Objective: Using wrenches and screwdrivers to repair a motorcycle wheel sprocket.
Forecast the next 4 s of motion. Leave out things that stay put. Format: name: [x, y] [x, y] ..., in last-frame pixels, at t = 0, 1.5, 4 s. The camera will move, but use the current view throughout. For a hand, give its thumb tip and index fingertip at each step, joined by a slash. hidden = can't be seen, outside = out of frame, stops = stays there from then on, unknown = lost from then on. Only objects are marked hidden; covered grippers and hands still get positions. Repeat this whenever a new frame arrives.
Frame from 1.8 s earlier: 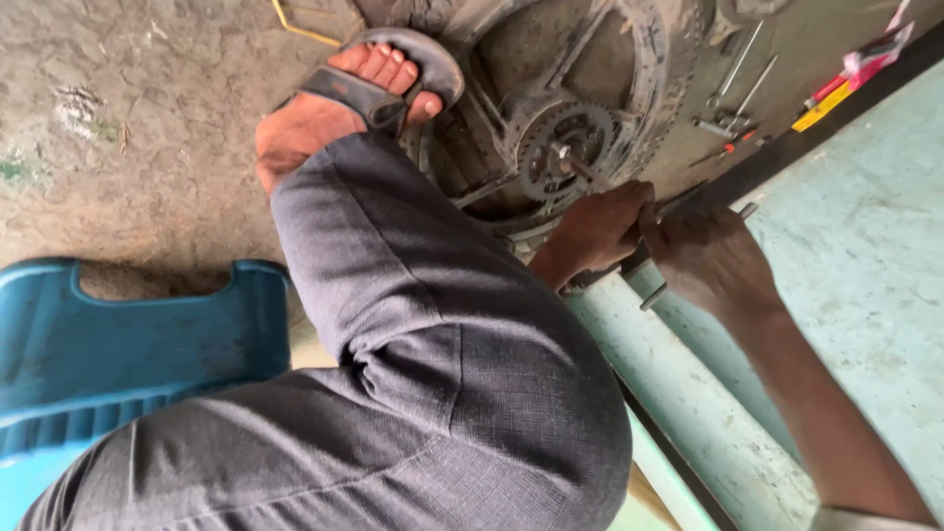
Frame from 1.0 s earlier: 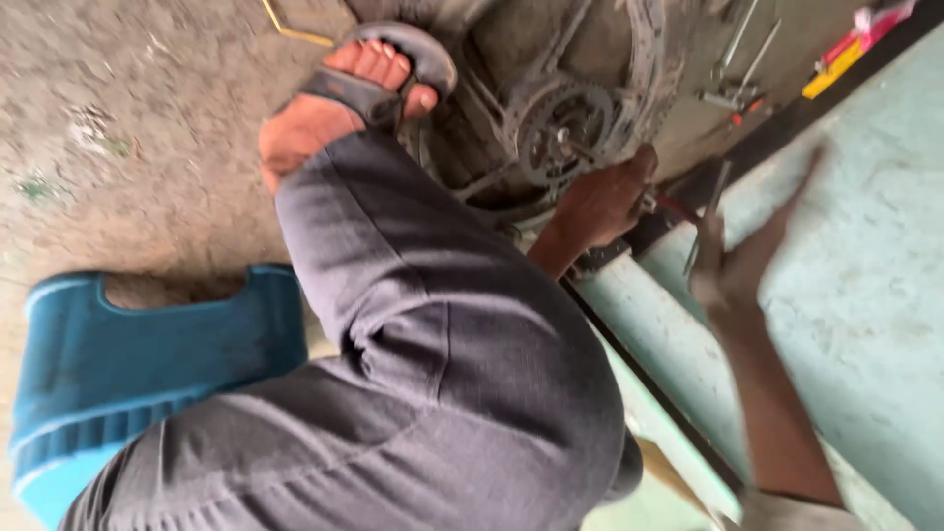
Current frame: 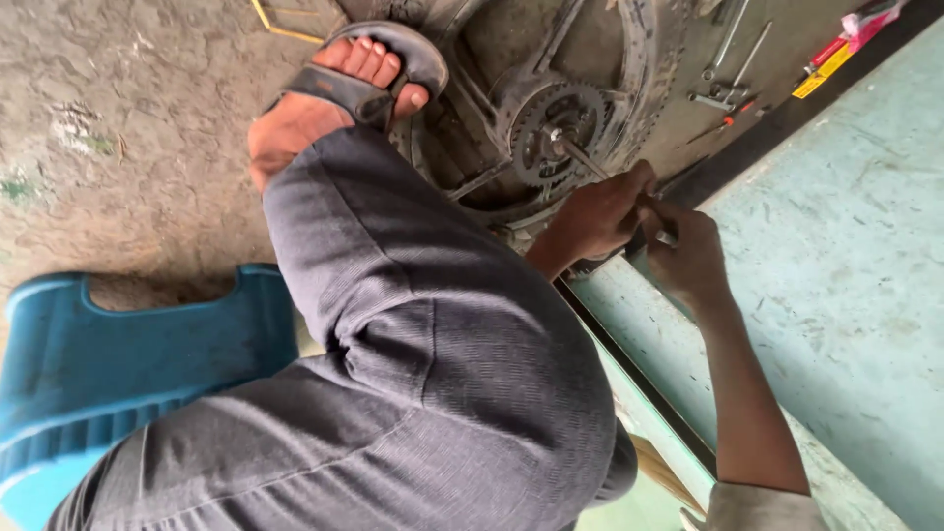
T-handle socket wrench: [617, 189] [625, 238] hidden
left hand: [645, 214]/[643, 188] [533, 104]/[534, 91] [542, 131]/[560, 91]
right hand: [650, 218]/[644, 209] [652, 281]/[656, 254] unknown

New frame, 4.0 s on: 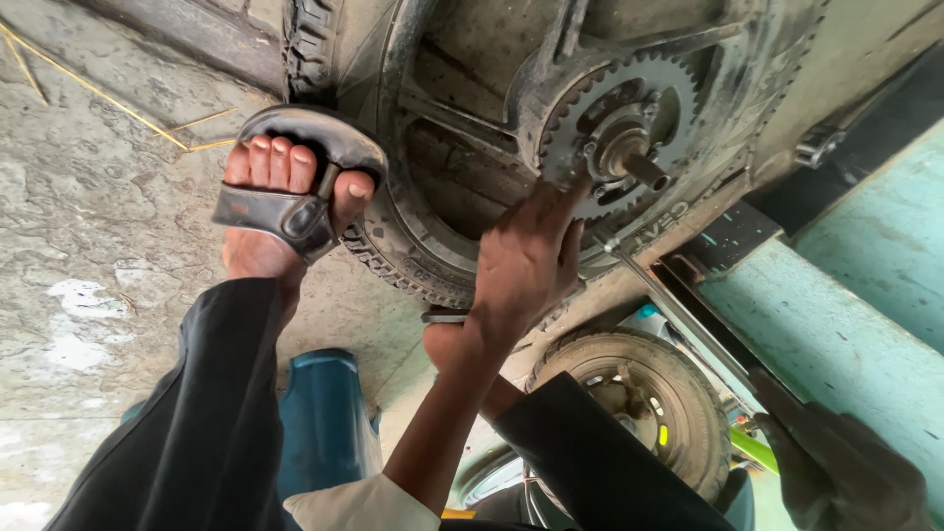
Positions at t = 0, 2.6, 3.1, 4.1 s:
T-handle socket wrench: hidden [655, 304] [717, 255] [726, 189]
dirty grey rag: hidden hidden [654, 275] [713, 278]
left hand: [574, 227]/[586, 175] [405, 117]/[397, 82] [669, 204]/[671, 199] [714, 200]/[744, 210]

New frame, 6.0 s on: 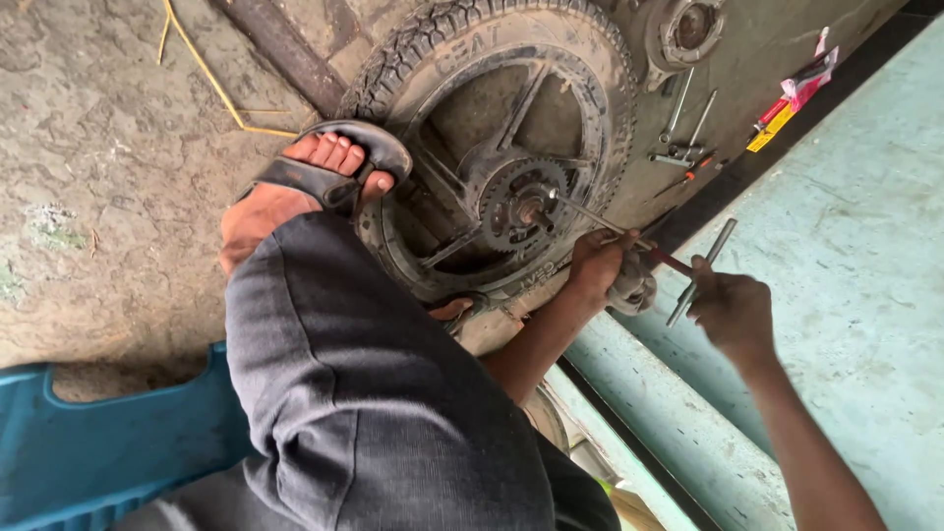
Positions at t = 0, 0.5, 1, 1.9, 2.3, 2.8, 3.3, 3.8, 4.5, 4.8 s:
dirty grey rag: [631, 283] [628, 286] [629, 292] [620, 300] [617, 299] [622, 287] [626, 280] [617, 290] [618, 288] [617, 282]
left hand: [634, 231]/[633, 244] [627, 238]/[631, 242] [631, 242]/[635, 246] [634, 253]/[636, 251] [631, 247]/[634, 251] [624, 234]/[628, 247] [617, 227]/[630, 241] [611, 241]/[627, 247] [611, 234]/[630, 239] [614, 234]/[628, 240]
right hand: [692, 268]/[696, 311] [674, 254]/[664, 242] [657, 279]/[653, 263] [658, 293]/[654, 265] [664, 281]/[645, 247] [653, 269]/[636, 243] [682, 259]/[680, 259] [665, 289]/[652, 268] [674, 285]/[654, 250] [672, 292]/[657, 264]

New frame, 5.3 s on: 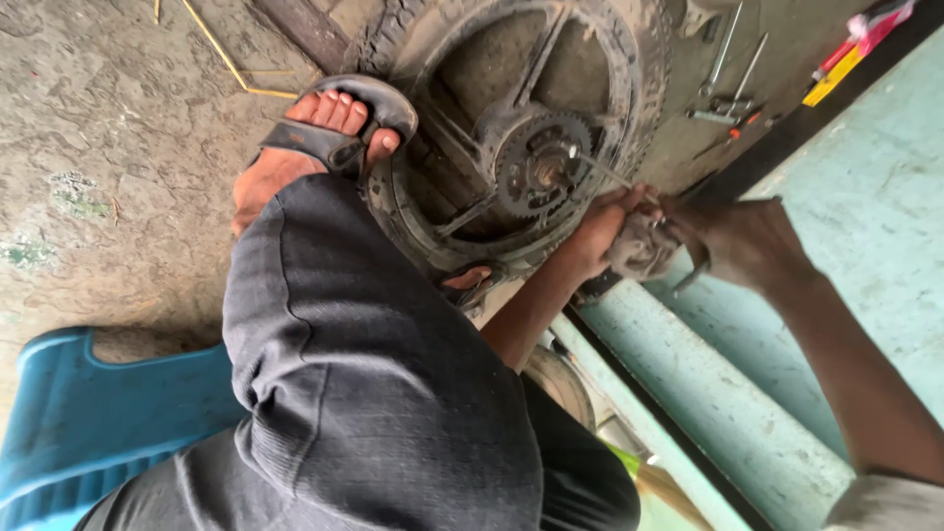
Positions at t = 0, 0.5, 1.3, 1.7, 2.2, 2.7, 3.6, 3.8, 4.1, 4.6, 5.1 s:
T-handle socket wrench: [646, 196] [661, 197] [646, 185] [644, 186] [635, 180] [653, 204] [630, 194] [636, 188] [632, 186] [641, 214] [641, 214]
dirty grey rag: [643, 246] [650, 241] [637, 225] [637, 229] [633, 224] [644, 249] [628, 244] [635, 237] [632, 226] [641, 253] [631, 255]
left hand: [639, 188]/[658, 203] [649, 179]/[664, 196] [639, 167]/[648, 186] [636, 173]/[648, 193] [639, 163]/[644, 184] [652, 195]/[665, 222] [635, 189]/[650, 200] [636, 182]/[653, 194] [631, 179]/[643, 193] [642, 200]/[654, 222] [641, 199]/[651, 221]
right hand: [683, 231]/[663, 204] [742, 190]/[712, 212] [706, 177]/[734, 154] [722, 202]/[710, 158] [667, 203]/[663, 196] [685, 240]/[677, 214] [658, 234]/[649, 211] [662, 240]/[659, 202] [656, 209]/[661, 201] [685, 259]/[671, 230] [684, 257]/[668, 231]

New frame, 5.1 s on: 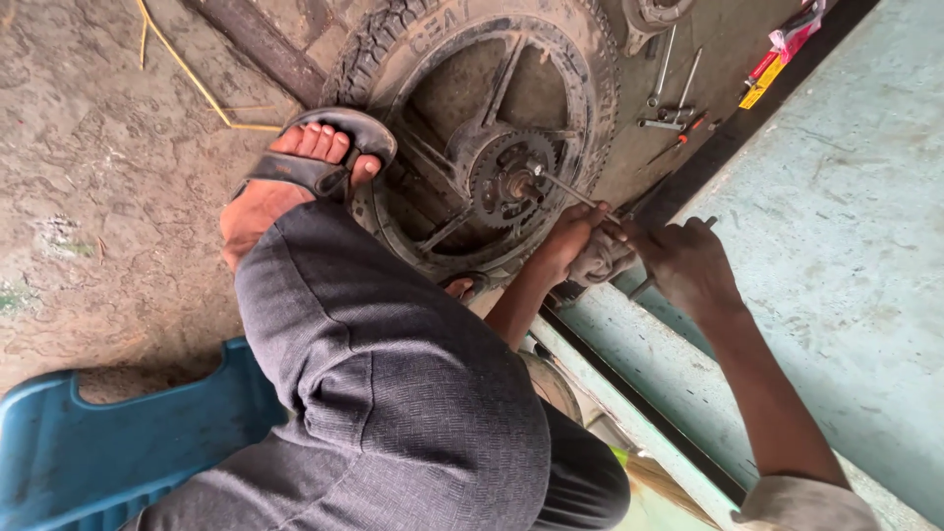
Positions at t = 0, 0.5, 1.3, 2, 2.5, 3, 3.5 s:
T-handle socket wrench: [605, 215] [606, 197] [619, 200] [619, 200] [649, 197] [650, 179] [661, 146]
dirty grey rag: [602, 255] [603, 244] [493, 339] stops
left hand: [604, 201]/[615, 221] [605, 195]/[615, 211] [643, 222]/[656, 184] [642, 225]/[655, 193] [611, 217]/[613, 189] [606, 202]/[629, 161] [612, 156]/[619, 140]
right hand: [649, 251]/[631, 228] [637, 236]/[619, 203] [615, 234]/[631, 173] [604, 199]/[633, 176] [650, 200]/[684, 176] [640, 192]/[677, 170] [663, 162]/[687, 137]

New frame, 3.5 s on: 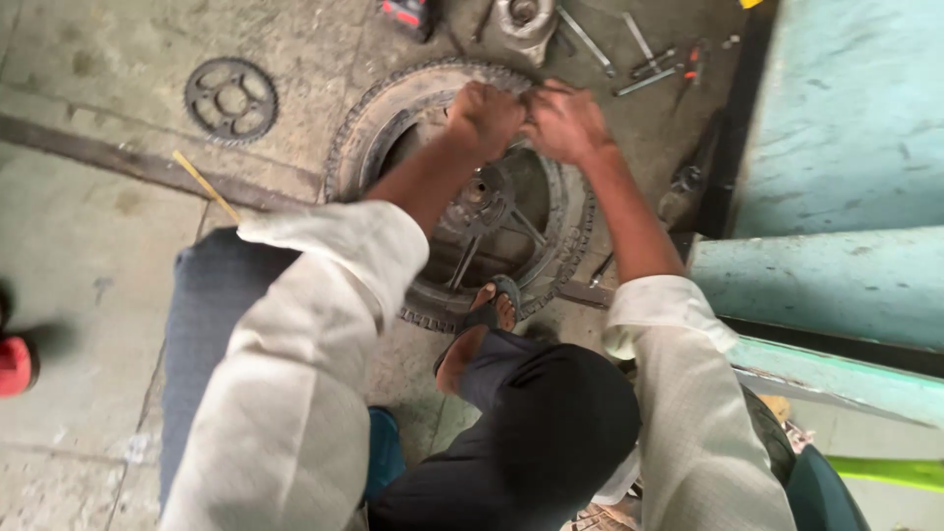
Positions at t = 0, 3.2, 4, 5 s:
T-handle socket wrench: [519, 121] [490, 105] [502, 140] [500, 194]
right hand: [521, 128]/[525, 103] [507, 92]/[523, 84] [520, 143]/[530, 135] [523, 178]/[498, 183]

